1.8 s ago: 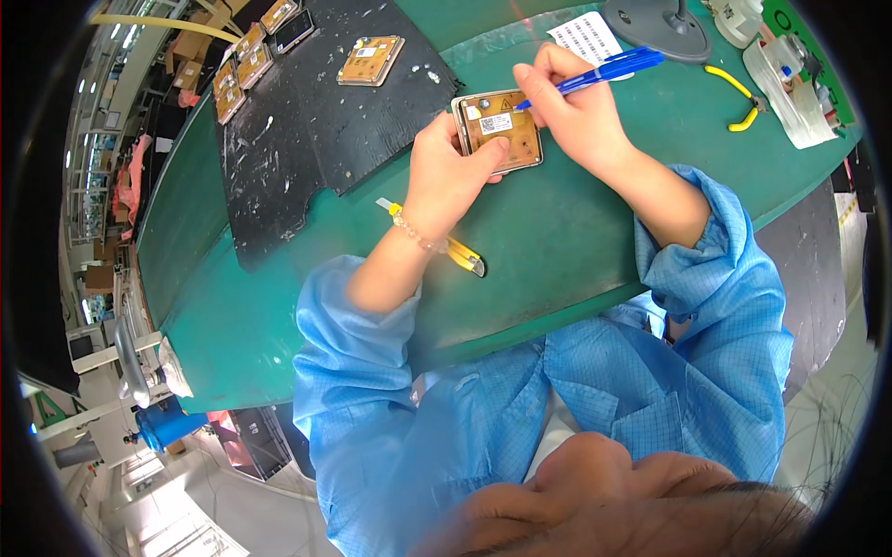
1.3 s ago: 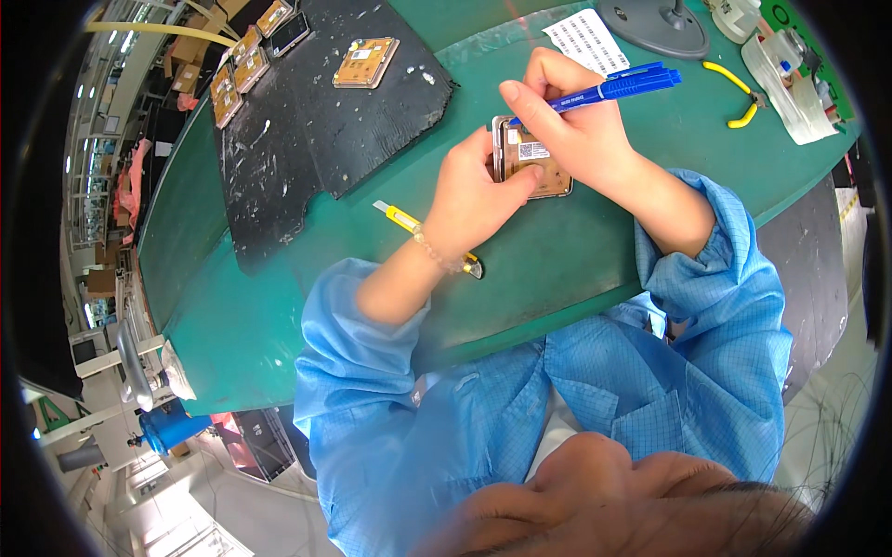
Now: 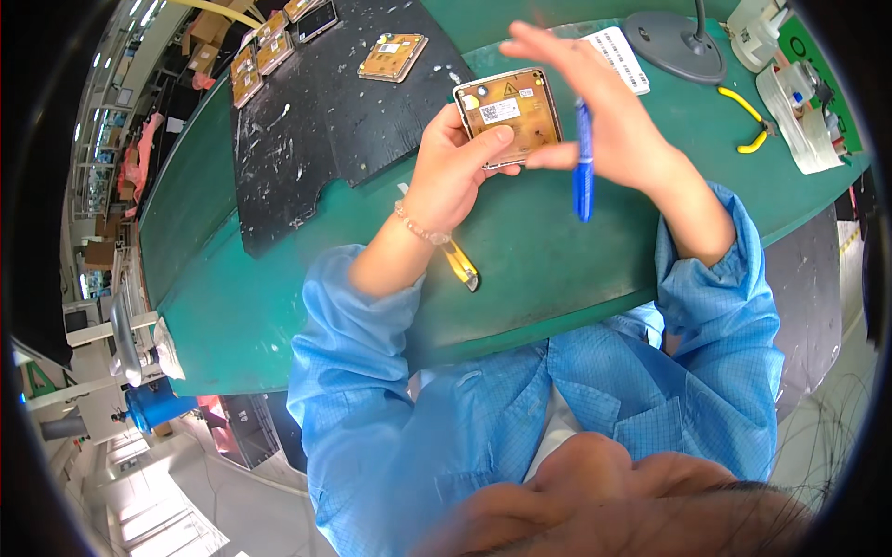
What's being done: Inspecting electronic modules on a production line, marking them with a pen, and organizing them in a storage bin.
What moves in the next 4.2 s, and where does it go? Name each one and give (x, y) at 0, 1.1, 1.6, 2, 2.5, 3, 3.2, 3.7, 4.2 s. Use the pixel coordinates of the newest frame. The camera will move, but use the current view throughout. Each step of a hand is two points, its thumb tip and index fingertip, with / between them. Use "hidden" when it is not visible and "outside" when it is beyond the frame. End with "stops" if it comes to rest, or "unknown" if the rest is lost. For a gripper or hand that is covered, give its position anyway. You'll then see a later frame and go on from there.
blue marker pen: (584, 160) (588, 155) (590, 162) (576, 168) (566, 179) (587, 170) (592, 171) (551, 160) (575, 173)
square electronic module with amber board and black face: (509, 118) (529, 98) (528, 111) (519, 122) (510, 134) (530, 116) (536, 115) (510, 132) (496, 109)
left hand: (508, 129)/(505, 104) (516, 133)/(496, 74) (530, 143)/(504, 81) (542, 156)/(519, 90) (533, 140)/(520, 96) (501, 121)/(488, 90) (508, 124)/(495, 92) (508, 113)/(512, 102) (491, 89)/(498, 81)
right hand: (535, 134)/(528, 38) (522, 165)/(522, 46) (526, 174)/(522, 54) (517, 176)/(512, 64) (513, 188)/(506, 81) (523, 181)/(523, 57) (525, 179)/(523, 55) (536, 164)/(492, 71) (533, 157)/(523, 52)

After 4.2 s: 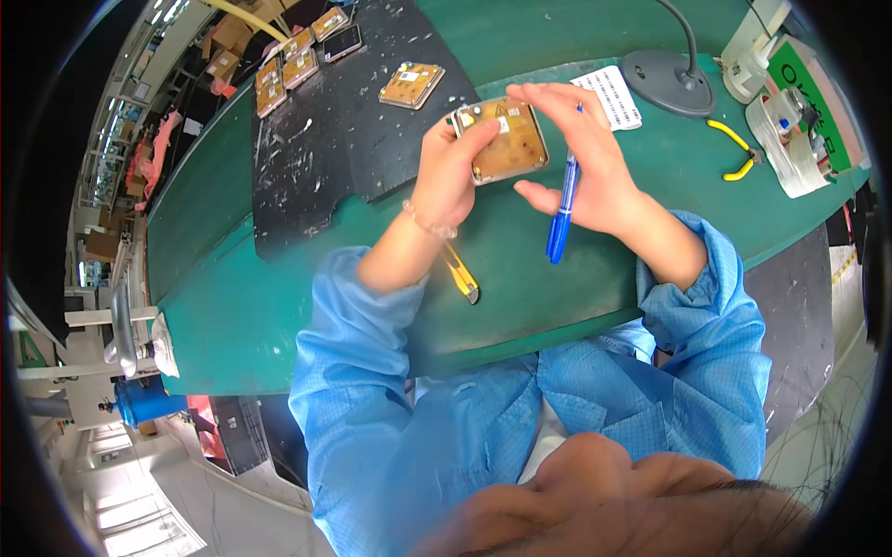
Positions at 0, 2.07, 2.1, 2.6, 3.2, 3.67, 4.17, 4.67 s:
blue marker pen: (566, 195) (558, 202) (558, 202) (559, 201) (564, 206) (583, 152) (602, 139) (552, 165)
square electronic module with amber board and black face: (500, 138) (559, 10) (560, 10) (562, 4) (235, 267) (344, 452) (379, 410) hidden
left hand: (497, 120)/(503, 113) outside outside outside (222, 275)/(229, 250) (339, 454)/(338, 451) (378, 414)/(376, 417) (291, 419)/(287, 417)
right hand: (531, 181)/(525, 89) (528, 182)/(522, 118) (529, 182)/(523, 118) (527, 183)/(521, 117) (533, 159)/(519, 99) (551, 127)/(536, 83) (576, 115)/(564, 75) (538, 138)/(518, 93)

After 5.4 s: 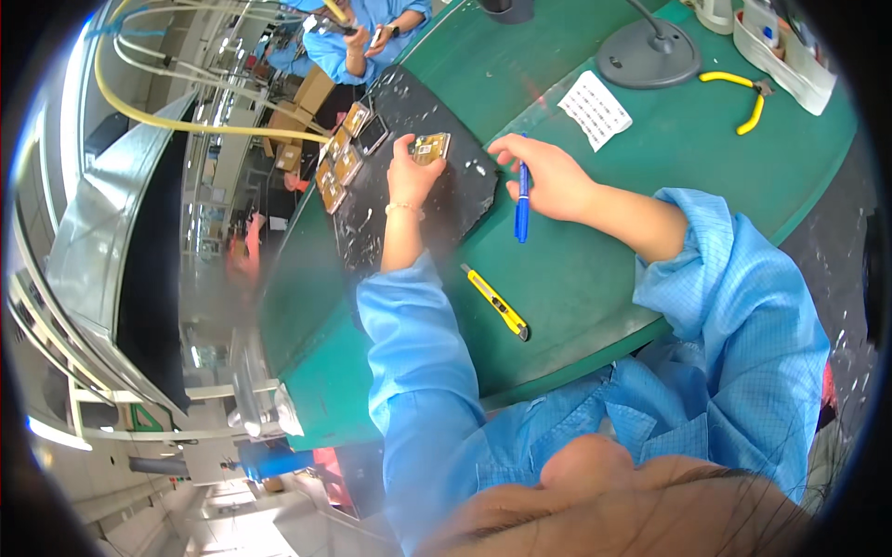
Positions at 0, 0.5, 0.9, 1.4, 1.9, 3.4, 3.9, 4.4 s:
blue marker pen: (523, 202) (541, 186) (563, 205) (593, 176) (582, 177) (601, 173) (593, 185) (609, 170)
square electronic module with amber board and black face: (429, 148) (495, 183) (510, 216) (515, 219) (513, 218) (555, 245) stops
left hand: (441, 161)/(410, 140) (515, 207)/(458, 164) (511, 226)/(506, 205) (517, 226)/(510, 210) (516, 224)/(509, 209) (558, 252)/(549, 227) stops
right hand: (516, 184)/(496, 150) (511, 187)/(502, 139) (527, 204)/(504, 155) (538, 195)/(551, 203) (534, 206)/(563, 206) (532, 194)/(562, 196) (521, 214)/(556, 211) (536, 169)/(544, 180)

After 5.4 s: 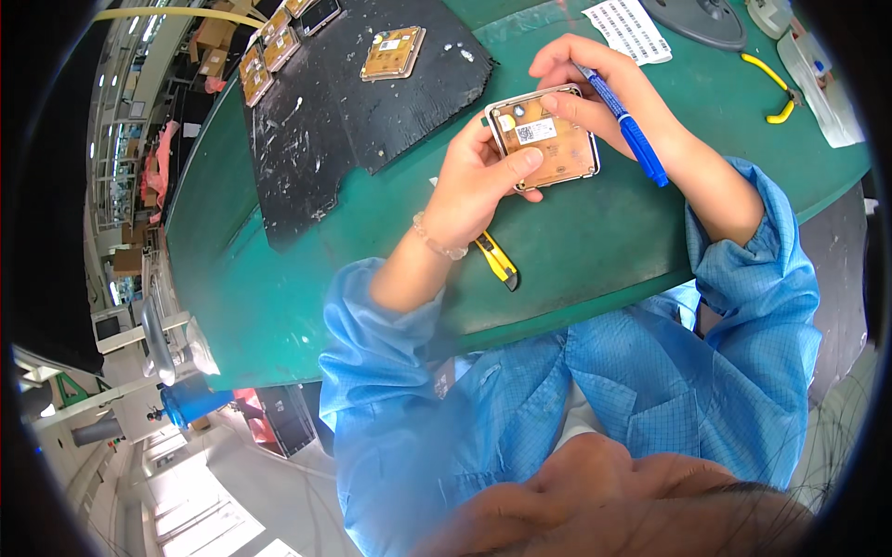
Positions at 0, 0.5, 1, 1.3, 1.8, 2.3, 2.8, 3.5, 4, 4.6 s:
blue marker pen: (623, 123) (580, 156) (614, 125) (609, 138) (601, 155) (591, 173) (585, 180) (595, 179) (604, 168) (572, 173)
square electronic module with amber board and black face: (542, 138) (528, 127) (536, 93) (528, 102) (519, 117) (515, 129) (509, 141) (516, 137) (542, 126) (524, 149)
left hand: (538, 153)/(533, 117) (501, 120)/(515, 95) (513, 137)/(491, 76) (510, 139)/(486, 79) (527, 153)/(507, 83) (535, 156)/(520, 90) (530, 150)/(522, 104) (510, 137)/(504, 92) (522, 134)/(498, 85) (531, 136)/(525, 112)
right hand: (549, 102)/(539, 77) (550, 157)/(501, 61) (545, 161)/outside (547, 170)/(523, 20) (542, 175)/(515, 48) (541, 178)/(509, 68) (531, 190)/(506, 84) (542, 188)/(512, 74) (548, 198)/(520, 41) (550, 180)/(491, 99)

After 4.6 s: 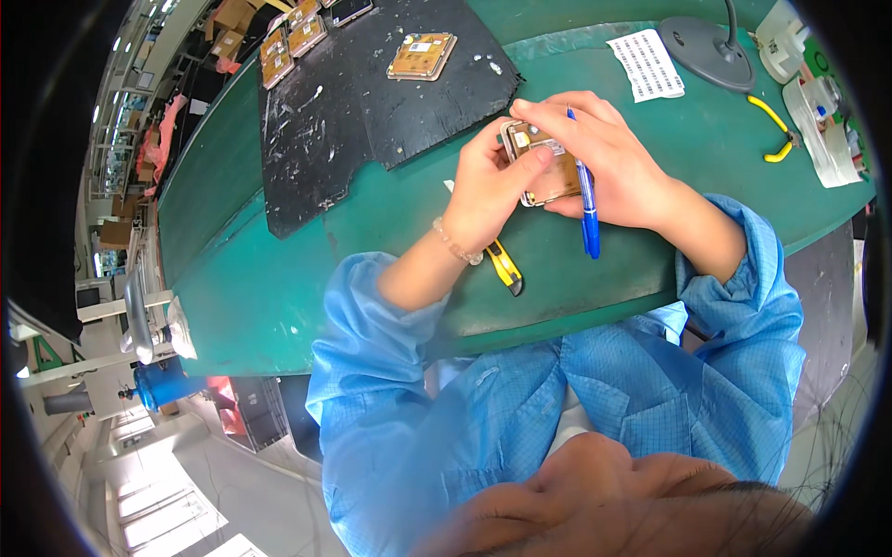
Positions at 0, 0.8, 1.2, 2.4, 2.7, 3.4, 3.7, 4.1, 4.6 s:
blue marker pen: (585, 188) (593, 178) (597, 175) (607, 258) (604, 257) (601, 256) (603, 254) (601, 240) (603, 181)
square electronic module with amber board and black face: (542, 162) (533, 155) (527, 149) outside outside (575, 15) (532, 81) (388, 191) (404, 211)
left hand: (549, 150)/(545, 128) (530, 140)/(527, 126) (523, 136)/(518, 124) outside outside outside (534, 66)/(525, 58) (377, 184)/(373, 165) (385, 204)/(383, 187)
right hand: (561, 194)/(522, 109) (565, 191)/(531, 92) (564, 187)/(534, 79) (576, 210)/(588, 210) (573, 208)/(585, 208) (571, 210)/(582, 210) (574, 209)/(583, 210) (572, 198)/(576, 199) (566, 167)/(540, 135)

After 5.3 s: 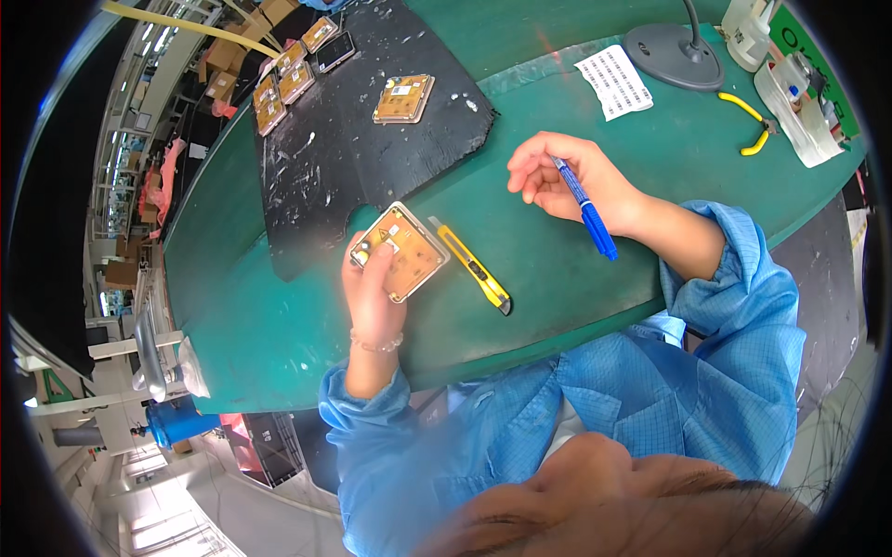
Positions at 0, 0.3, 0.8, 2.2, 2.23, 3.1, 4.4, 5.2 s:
right hand: (538, 203)/(516, 172) (539, 204)/(517, 171) (542, 204)/(516, 174) (546, 198)/(520, 167) (544, 197)/(519, 166) (541, 195)/(516, 160) (537, 186)/(514, 147) (546, 190)/(515, 150)

